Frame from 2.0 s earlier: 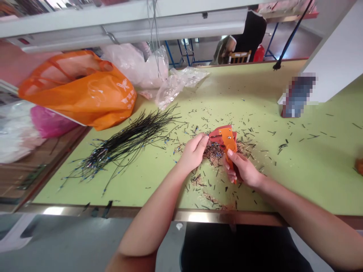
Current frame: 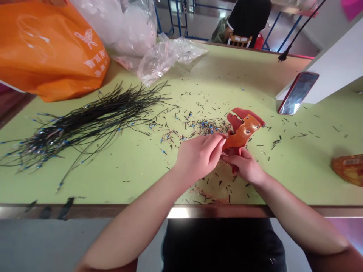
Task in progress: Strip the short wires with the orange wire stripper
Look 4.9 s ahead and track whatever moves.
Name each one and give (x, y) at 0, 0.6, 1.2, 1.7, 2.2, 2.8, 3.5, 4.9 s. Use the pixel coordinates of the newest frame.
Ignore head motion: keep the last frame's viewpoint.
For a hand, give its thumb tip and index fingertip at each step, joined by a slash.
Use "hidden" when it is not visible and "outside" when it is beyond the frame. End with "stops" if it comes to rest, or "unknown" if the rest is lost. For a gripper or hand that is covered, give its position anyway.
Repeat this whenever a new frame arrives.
orange wire stripper: (240, 134) (238, 135) (240, 136) (238, 133) (239, 129) (223, 132) hidden (221, 136)
short black wire: (225, 137) (227, 139) (226, 140) (207, 118) (227, 141) (229, 139) (245, 130) (250, 127)
left hand: (221, 141)/(223, 143) (222, 143)/(220, 149) (223, 144)/(222, 149) (206, 129)/(208, 126) (229, 143)/(228, 147) (230, 144)/(236, 142) unknown
right hand: (220, 155)/(224, 157) (227, 151)/(222, 150) (232, 144)/(229, 162) (254, 132)/(222, 147) (238, 137)/(224, 126) (231, 142)/(232, 144) (259, 126)/(250, 127) (259, 129)/(254, 132)

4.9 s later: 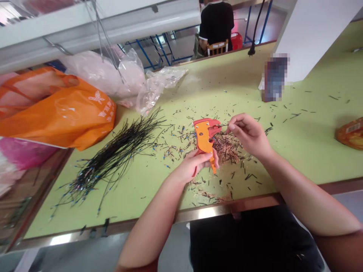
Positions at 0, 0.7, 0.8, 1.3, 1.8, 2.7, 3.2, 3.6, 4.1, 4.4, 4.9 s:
orange wire stripper: (205, 140) (210, 142) (209, 143) (208, 138) (207, 138) (208, 138) (184, 132) (204, 138) (209, 141) (208, 141) (213, 142)
short black wire: (223, 125) (223, 130) (222, 130) (223, 127) (225, 122) (223, 123) (245, 129) (224, 151) (226, 155) (231, 150) (221, 157)
left hand: (213, 155)/(215, 158) (217, 156)/(217, 160) (217, 156)/(216, 161) (216, 150)/(210, 161) (210, 155)/(216, 159) (215, 152)/(217, 159) (191, 139)/(195, 140) (216, 154)/(213, 148) (221, 161)/(219, 153) (219, 158)/(219, 155) (221, 163)/(224, 154)
right hand: (229, 125)/(229, 128) (228, 131)/(230, 130) (228, 131)/(230, 130) (227, 127)/(227, 134) (231, 123)/(235, 129) (234, 120)/(236, 128) (245, 112)/(251, 123) (225, 147)/(226, 159) (227, 147)/(229, 161) (232, 140)/(233, 153) (225, 159)/(227, 169)

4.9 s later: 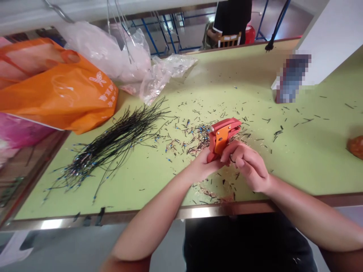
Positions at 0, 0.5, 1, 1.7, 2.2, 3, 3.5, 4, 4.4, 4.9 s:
orange wire stripper: (221, 141) (220, 138) (217, 138) (215, 139) stops
short black wire: (232, 158) (231, 152) (232, 145) (230, 143) (228, 144) (228, 143) (230, 141) (228, 142) (235, 139) (231, 128)
left hand: (228, 164)/(232, 154) (228, 160)/(230, 156) (226, 156)/(225, 156) (225, 155)/(223, 153) (225, 151)/(216, 159) (222, 153)/(223, 151) (221, 160)/(223, 149) (225, 154)/(218, 160) (222, 154)/(218, 160) (220, 157)/(222, 162)
right hand: (238, 161)/(238, 172) (239, 151)/(237, 165) (238, 142)/(237, 156) (238, 140)/(237, 153) (236, 141)/(235, 153) (235, 141)/(234, 152) (237, 137)/(236, 149) (236, 139)/(235, 151) (242, 133)/(240, 146) (243, 125)/(246, 134)

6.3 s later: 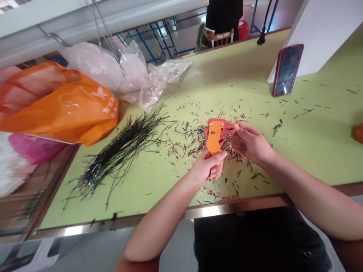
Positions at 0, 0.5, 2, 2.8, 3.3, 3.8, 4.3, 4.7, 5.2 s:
orange wire stripper: (214, 140) (209, 137) (212, 139) (209, 138) (200, 132) (202, 133) (207, 134) (210, 136) (190, 129)
short black wire: (230, 128) (227, 123) (229, 127) (224, 125) (211, 121) (214, 120) (222, 123) (229, 122) (230, 130)
left hand: (228, 153)/(216, 166) (217, 151)/(219, 159) (226, 152)/(216, 164) (222, 149)/(216, 161) (217, 144)/(209, 156) (219, 145)/(211, 156) (220, 148)/(211, 159) (214, 151)/(214, 159) (205, 143)/(206, 144)
right hand: (233, 124)/(238, 136) (236, 123)/(240, 134) (233, 125)/(237, 138) (233, 123)/(232, 135) (278, 84)/(293, 64) (237, 109)/(233, 104) (227, 124)/(229, 135) (242, 120)/(237, 133) (230, 130)/(227, 138)

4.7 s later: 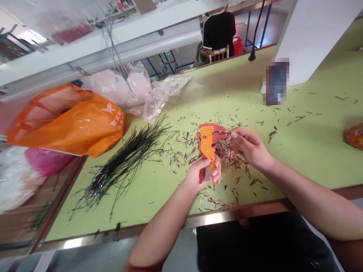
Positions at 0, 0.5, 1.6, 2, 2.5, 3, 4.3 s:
orange wire stripper: (208, 145) (189, 140) (209, 149) (208, 149) (211, 151) (210, 152) (204, 147)
short black wire: (223, 132) (226, 139) (219, 154) (218, 155) (220, 156) (221, 154) (226, 138)
left hand: (211, 159)/(212, 166) (202, 152)/(204, 153) (224, 165)/(221, 169) (222, 165)/(218, 173) (222, 167)/(222, 166) (219, 170)/(220, 161) (214, 161)/(216, 166)
right hand: (234, 131)/(232, 142) (226, 139)/(223, 146) (222, 157)/(222, 163) (221, 159)/(221, 164) (223, 160)/(223, 167) (225, 158)/(227, 166) (232, 139)/(227, 146)

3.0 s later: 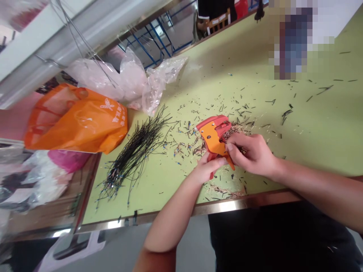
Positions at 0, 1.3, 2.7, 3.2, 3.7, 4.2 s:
orange wire stripper: (213, 141) (205, 136) (215, 137) (210, 135) (212, 137) (213, 137)
short black wire: (225, 143) (229, 123) (230, 123) (225, 122) (227, 124) (228, 124)
left hand: (224, 160)/(225, 150) (216, 152)/(221, 156) (224, 151)/(226, 154) (219, 150)/(222, 154) (222, 151)/(222, 158) (227, 150)/(217, 164)
right hand: (229, 147)/(232, 155) (237, 124)/(231, 133) (238, 129)/(243, 140) (235, 121)/(235, 123) (231, 122)/(234, 126) (234, 124)/(232, 129)

